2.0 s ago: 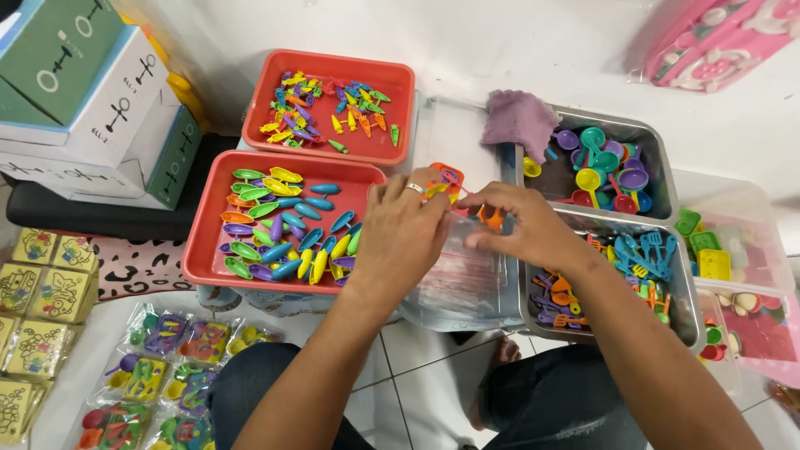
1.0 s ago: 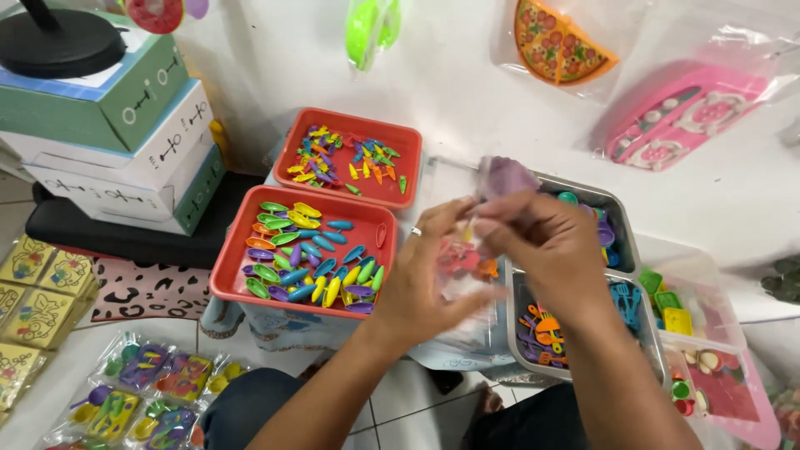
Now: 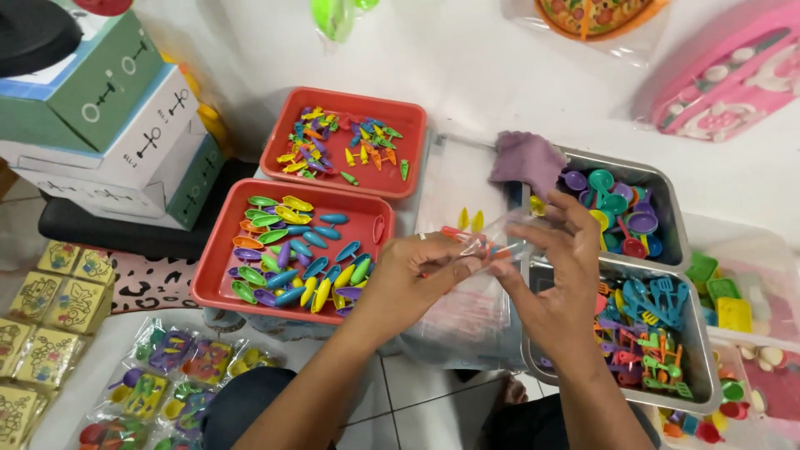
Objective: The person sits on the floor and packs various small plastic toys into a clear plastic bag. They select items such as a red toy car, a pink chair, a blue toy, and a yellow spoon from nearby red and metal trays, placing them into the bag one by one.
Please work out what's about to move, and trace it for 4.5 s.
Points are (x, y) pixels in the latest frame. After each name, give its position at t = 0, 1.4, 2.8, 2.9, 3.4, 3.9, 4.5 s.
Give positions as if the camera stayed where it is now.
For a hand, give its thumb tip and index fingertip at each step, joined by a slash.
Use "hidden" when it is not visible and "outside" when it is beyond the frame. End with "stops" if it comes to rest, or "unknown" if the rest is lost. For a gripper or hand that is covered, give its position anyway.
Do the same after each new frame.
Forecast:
orange toy stove with purple burners: (481, 246) (489, 185) (570, 233) (559, 229) (522, 240) (530, 242) (512, 255)
clear plastic bag: (481, 262) (410, 226) (469, 285) (471, 285) (479, 298) stops
left hand: (471, 272)/(478, 257) (381, 201)/(397, 198) (479, 290)/(493, 270) (477, 291)/(490, 273) (480, 286)/(489, 273) stops
right hand: (488, 258)/(508, 223) (488, 184)/(514, 143) (573, 267)/(583, 232) (568, 265)/(590, 216) (541, 271)/(557, 206) (551, 268)/(559, 211) (540, 274)/(538, 232)

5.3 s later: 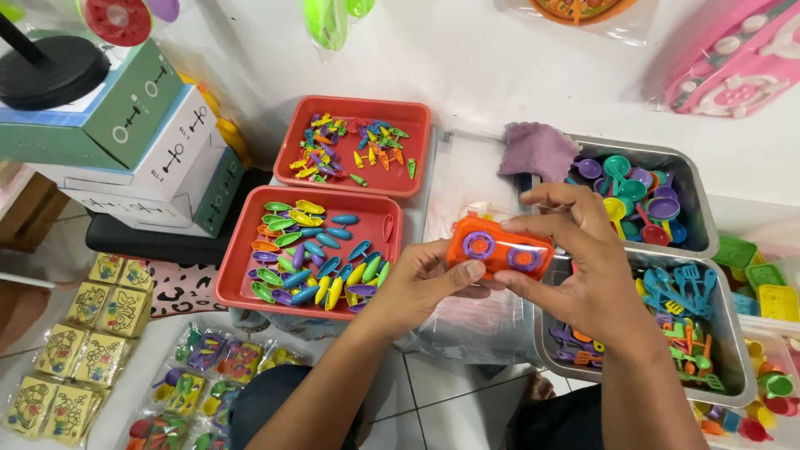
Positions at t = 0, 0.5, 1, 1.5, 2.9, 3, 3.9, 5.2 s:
orange toy stove with purple burners: (500, 249) (500, 271) (484, 263) (481, 265) (494, 269) (492, 270) (491, 274) (469, 269)
clear plastic bag: (482, 285) (486, 304) (479, 267) (478, 260) (501, 237) (504, 231) (509, 237) (479, 225)
left hand: (476, 270)/(487, 266) (482, 278)/(493, 271) (468, 263)/(485, 240) (461, 243)/(475, 223) (481, 289)/(485, 262) (481, 288)/(483, 261) (487, 297)/(491, 278) (453, 246)/(464, 237)
right hand: (500, 279)/(506, 227) (500, 281)/(487, 242) (527, 261)/(531, 197) (523, 239)/(520, 232) (517, 242)/(516, 224) (505, 249)/(508, 234) (496, 259)/(496, 247) (501, 257)/(501, 243)

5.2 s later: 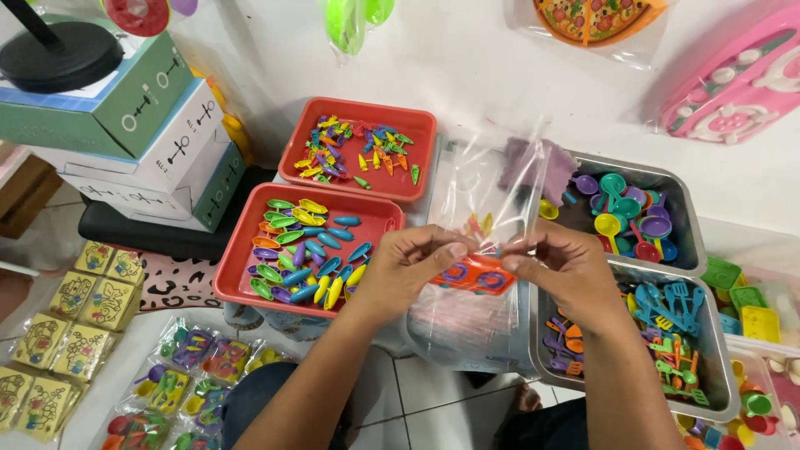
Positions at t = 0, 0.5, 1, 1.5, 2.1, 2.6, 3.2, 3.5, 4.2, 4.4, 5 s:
orange toy stove with purple burners: (474, 274) (467, 275) (474, 263) (473, 269) (476, 266) (465, 275) (432, 287) (419, 285) (401, 279) (421, 289) (471, 339)
clear plastic bag: (485, 231) (487, 229) (491, 216) (490, 208) (511, 194) (488, 206) (433, 236) (427, 256) (409, 248) (430, 239) (471, 282)
pink toy utensil set: (468, 241) (468, 241) (468, 241) (468, 241) (468, 241) (468, 241) (468, 241) (479, 234) (509, 218) (552, 254) (594, 247)
left hand: (460, 250)/(471, 242) (457, 249)/(465, 232) (464, 244)/(470, 223) (471, 260)/(465, 206) (476, 280)/(480, 245) (461, 265)/(459, 230) (438, 220)/(451, 208) (430, 222)/(440, 211) (415, 222)/(423, 201) (428, 226)/(429, 178) (480, 253)/(496, 222)
right hand: (505, 264)/(505, 250) (500, 267)/(498, 256) (500, 268)/(497, 251) (504, 250)/(502, 243) (522, 237)/(523, 229) (489, 265)/(486, 256) (517, 249)/(511, 223) (455, 238)/(469, 221) (528, 197)/(529, 198) (576, 214)/(571, 212) (629, 220)/(622, 220)

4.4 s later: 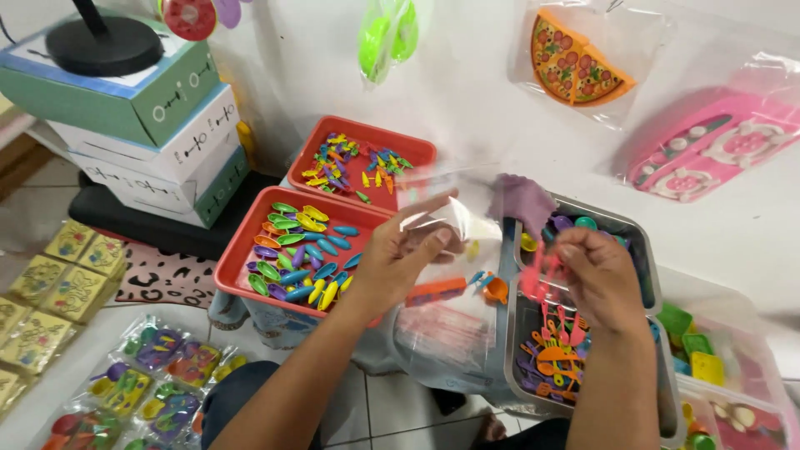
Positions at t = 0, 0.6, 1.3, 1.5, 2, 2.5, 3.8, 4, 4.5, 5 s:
orange toy stove with purple burners: (435, 291) (469, 344) (461, 350) stops
clear plastic bag: (448, 247) (473, 293) (471, 304) (475, 303) (478, 308) (477, 306) (476, 311) (479, 308) (474, 299) (473, 302)
pink toy utensil set: (545, 275) (595, 270) (565, 242) (558, 243) (548, 248) (535, 251) (518, 266) (510, 270) (509, 264) (506, 271)
left hand: (448, 235)/(451, 196) (484, 268)/(499, 242) (500, 283)/(511, 280) (505, 286)/(515, 282) (507, 296)/(508, 286) (499, 291)/(501, 283) (501, 297)/(495, 291) (501, 285)/(495, 291) (488, 277)/(486, 288) (492, 281)/(488, 297)
right hand: (566, 244)/(561, 243) (611, 252)/(605, 252) (592, 251)/(603, 245) (587, 248)/(600, 244) (565, 252)/(574, 254) (553, 250)/(563, 252) (519, 254)/(532, 248) (509, 262)/(522, 255) (498, 269)/(512, 231) (512, 259)/(514, 249)

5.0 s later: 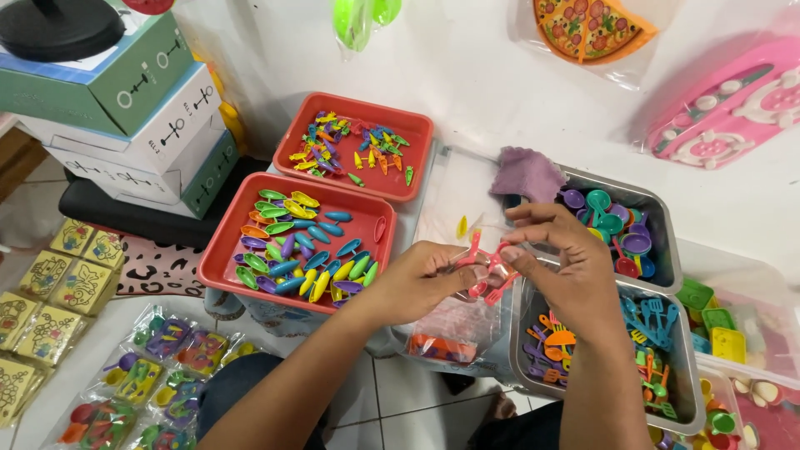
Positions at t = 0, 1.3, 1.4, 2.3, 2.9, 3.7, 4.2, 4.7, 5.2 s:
orange toy stove with purple burners: (441, 349) (440, 350) (444, 349) (456, 322) (465, 306) (458, 310) (460, 306) (455, 319) (455, 319)
clear plastic bag: (460, 297) (464, 298) (468, 291) (491, 263) (507, 246) (500, 248) (497, 248) (499, 242) (504, 249)
pink toy utensil set: (489, 267) (495, 283) (491, 275) (511, 244) (506, 247) (490, 251) (484, 253) (489, 249) (487, 269)
left hand: (480, 274)/(475, 292) (488, 280)/(490, 300) (480, 269)/(483, 290) (487, 294)/(498, 276) (491, 301)/(499, 282) (485, 289)/(493, 268) (485, 285)/(491, 271) (478, 297)/(488, 282) (473, 305)/(487, 282)
right hand: (503, 247)/(506, 236) (519, 256)/(529, 197) (515, 274)/(515, 217) (533, 242)/(538, 225) (513, 246)/(522, 229) (534, 238)/(544, 224) (512, 263)/(515, 230) (517, 255)/(520, 239) (531, 233)/(536, 209)

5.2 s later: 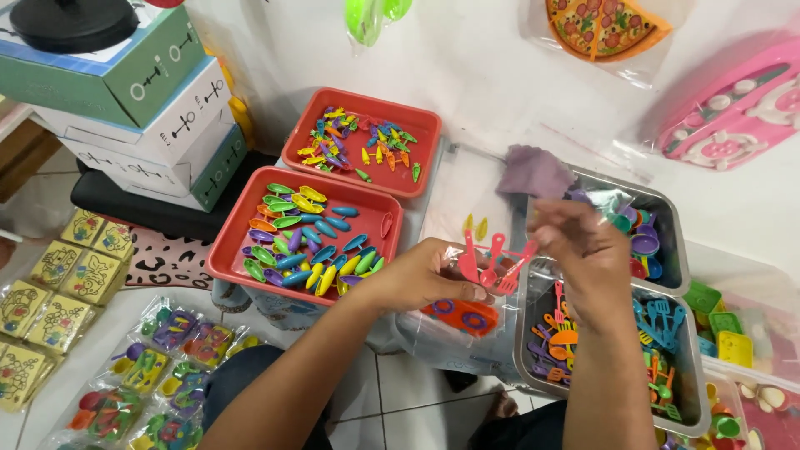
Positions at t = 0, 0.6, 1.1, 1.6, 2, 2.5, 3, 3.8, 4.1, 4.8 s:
orange toy stove with purple burners: (460, 314) (467, 315) (479, 286) (485, 294) (486, 292) (487, 289) (481, 283) (474, 277) (473, 268) (473, 265)
pink toy utensil set: (492, 264) (493, 268) (499, 243) (507, 242) (510, 242) (511, 241) (501, 241) (498, 243) (487, 235) (484, 236)
left hand: (478, 300)/(492, 277) (478, 304)/(488, 278) (480, 304)/(487, 278) (487, 313)/(490, 289) (480, 314)/(481, 293) (481, 315)/(487, 290) (469, 304)/(483, 272) (466, 295)/(477, 266) (468, 291)/(477, 260) (467, 287)/(473, 261)
right hand: (537, 229)/(543, 205) (560, 224)/(561, 215) (521, 245)/(526, 227) (521, 250)/(517, 221) (505, 244)/(511, 237) (493, 249)/(510, 241) (555, 222)/(552, 220) (538, 227)/(538, 210) (542, 229)/(543, 210) (521, 241)/(526, 232)

